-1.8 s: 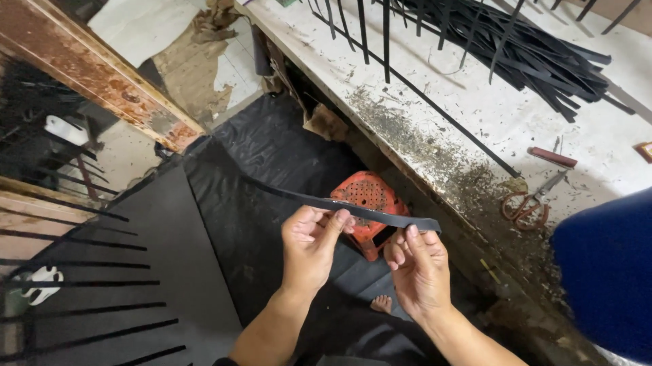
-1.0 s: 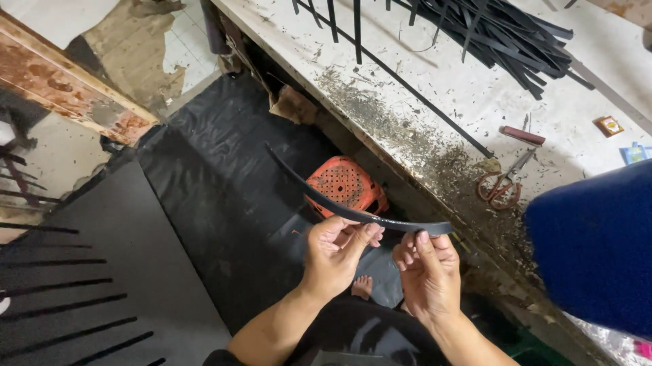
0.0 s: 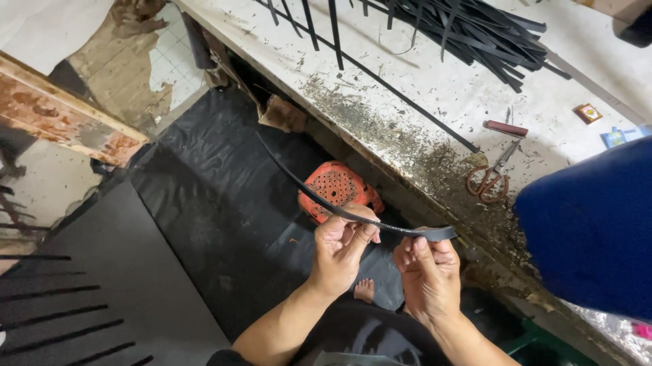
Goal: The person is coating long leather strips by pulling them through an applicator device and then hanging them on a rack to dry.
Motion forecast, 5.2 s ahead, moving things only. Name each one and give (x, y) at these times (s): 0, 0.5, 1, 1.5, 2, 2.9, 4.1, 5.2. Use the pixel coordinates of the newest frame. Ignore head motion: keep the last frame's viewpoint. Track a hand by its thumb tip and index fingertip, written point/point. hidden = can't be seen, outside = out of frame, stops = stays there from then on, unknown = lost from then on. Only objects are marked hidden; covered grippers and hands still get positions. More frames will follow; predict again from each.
black leather strip: (372, 224) (396, 202) (463, 172) (468, 149) (467, 155) (474, 166) (556, 193) (547, 190)
thin metal applicator rod: hidden hidden hidden outside outside outside (603, 225) (645, 246)
left hand: (374, 225)/(378, 226) (416, 220)/(419, 220) (466, 211)/(465, 216) (475, 199)/(466, 196) (467, 192)/(461, 183) (469, 190)/(462, 162) (543, 209)/(555, 174) (534, 203)/(544, 169)
right hand: (420, 239)/(413, 239) (437, 253)/(423, 246) outside outside outside outside outside outside

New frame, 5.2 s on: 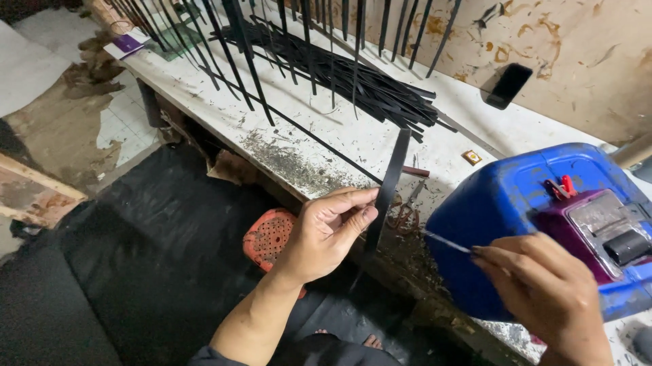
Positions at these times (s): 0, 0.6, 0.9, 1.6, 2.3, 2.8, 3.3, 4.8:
black leather strip: (382, 206) (366, 209) (358, 206) (329, 213) (232, 247) (217, 257) (241, 259) (252, 279)
thin metal applicator rod: (449, 243) outside outside hidden hidden hidden hidden hidden
left hand: (374, 217)/(379, 192) (359, 225)/(357, 197) (354, 220)/(350, 194) (320, 206)/(317, 188) (202, 247)/(200, 237) (209, 268)/(213, 267) (211, 274)/(217, 275) (234, 293)/(243, 291)
right hand: (476, 263)/(476, 253) outside outside (350, 286)/(321, 269) (298, 259)/(290, 268) (280, 254)/(278, 267) (287, 254)/(285, 260) (288, 275)/(287, 279)

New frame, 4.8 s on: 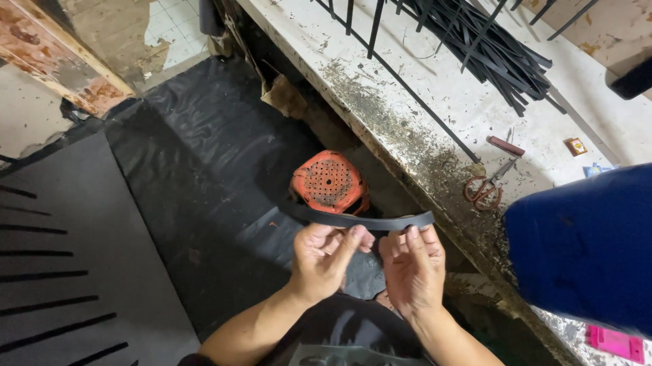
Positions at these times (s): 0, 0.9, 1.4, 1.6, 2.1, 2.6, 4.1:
black leather strip: (375, 224) (367, 228) (376, 234) (376, 237) (384, 239) (406, 239) (501, 267)
left hand: (361, 234)/(368, 233) (356, 236)/(366, 240) (359, 243)/(367, 245) (358, 246)/(366, 248) (371, 249)/(375, 245) (395, 245)/(402, 236) (498, 276)/(499, 265)
right hand: (412, 229)/(408, 231) (400, 232)/(397, 233) (394, 240)/(391, 227) (397, 241)/(391, 231) (395, 243)/(392, 239) (422, 250)/(412, 237) outside

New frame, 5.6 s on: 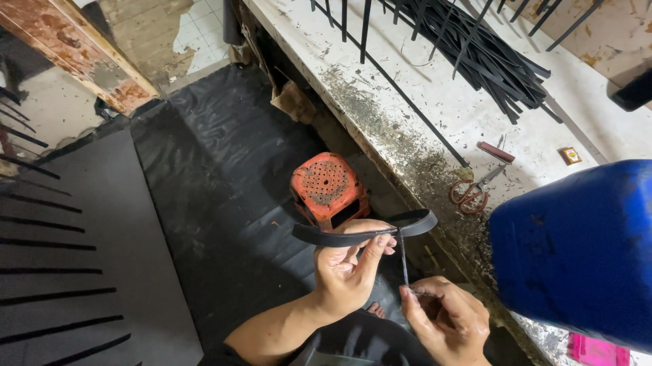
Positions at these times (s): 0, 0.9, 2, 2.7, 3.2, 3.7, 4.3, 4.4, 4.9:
black leather strip: (387, 232) (393, 235) (404, 231) (442, 240) (429, 245) (425, 244) (426, 245) (422, 245) (430, 241)
thin metal applicator rod: (404, 262) hidden outside (524, 287) (446, 273) (440, 272) (438, 274) (433, 279) (617, 285)
left hand: (384, 242)/(388, 229) (381, 233)/(381, 231) (391, 226)/(388, 224) (437, 250)/(440, 236) (424, 255)/(428, 243) (420, 254)/(425, 242) (420, 255)/(423, 242) (417, 255)/(422, 241) (422, 250)/(424, 240)
right hand: (401, 290)/(411, 294) outside outside (513, 313)/(513, 308) (442, 298)/(444, 294) (438, 297)/(440, 293) (434, 299)/(440, 294) (428, 300)/(435, 295) outside

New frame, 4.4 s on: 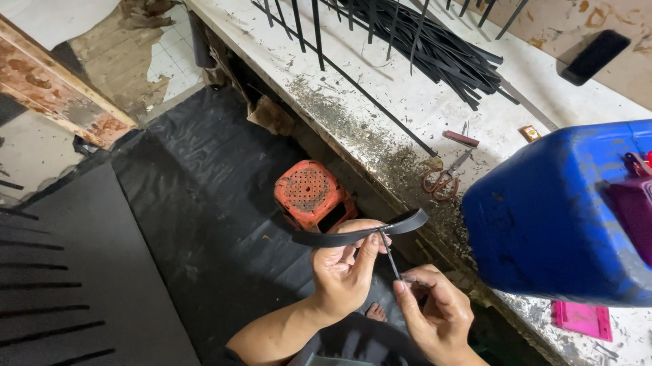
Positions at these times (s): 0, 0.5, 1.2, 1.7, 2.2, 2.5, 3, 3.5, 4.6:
black leather strip: (379, 230) (388, 225) (382, 224) (382, 227) (386, 237) (357, 238) (335, 243) (331, 244) (344, 245)
thin metal applicator rod: (392, 260) (565, 244) outside outside hidden hidden hidden hidden hidden
left hand: (375, 239)/(379, 226) (382, 235)/(383, 225) (375, 224)/(372, 219) (373, 229)/(371, 221) (382, 242)/(385, 235) (350, 245)/(354, 238) (301, 251)/(307, 245) (280, 255)/(287, 247) (317, 261)/(319, 248)
right hand: (397, 283)/(403, 278) (631, 289)/(639, 288) outside (582, 265)/(573, 267) (432, 236)/(412, 246) (405, 231)/(407, 245) (368, 237)/(364, 234) (348, 243)/(347, 243) (342, 250)/(342, 247)

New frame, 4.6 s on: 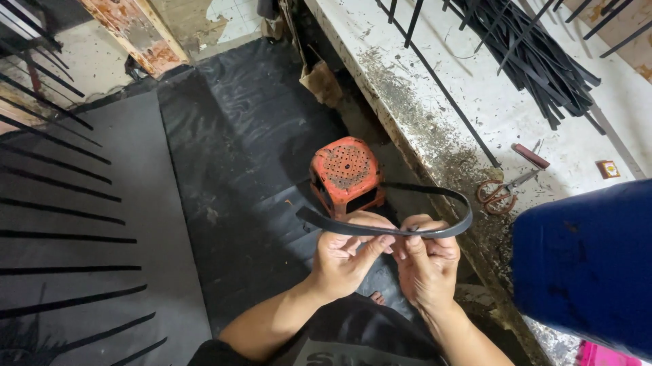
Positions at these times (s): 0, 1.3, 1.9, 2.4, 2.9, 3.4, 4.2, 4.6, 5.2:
black leather strip: (418, 233) (430, 234) (436, 237) (436, 242) (433, 241) (435, 242) (435, 246) (440, 244) (440, 238)
left hand: (388, 242)/(393, 229) (407, 239)/(412, 234) (395, 238)/(399, 229) (389, 240)/(394, 232) (405, 245)/(406, 232) (409, 244)/(419, 237) (406, 244)/(405, 239) (406, 240)/(402, 232) (404, 236)/(399, 225)
right hand: (411, 237)/(412, 234) (435, 240)/(432, 242) (444, 241)/(451, 236) (439, 247)/(443, 243) (438, 245)/(442, 242) (441, 247)/(440, 240) outside outside outside

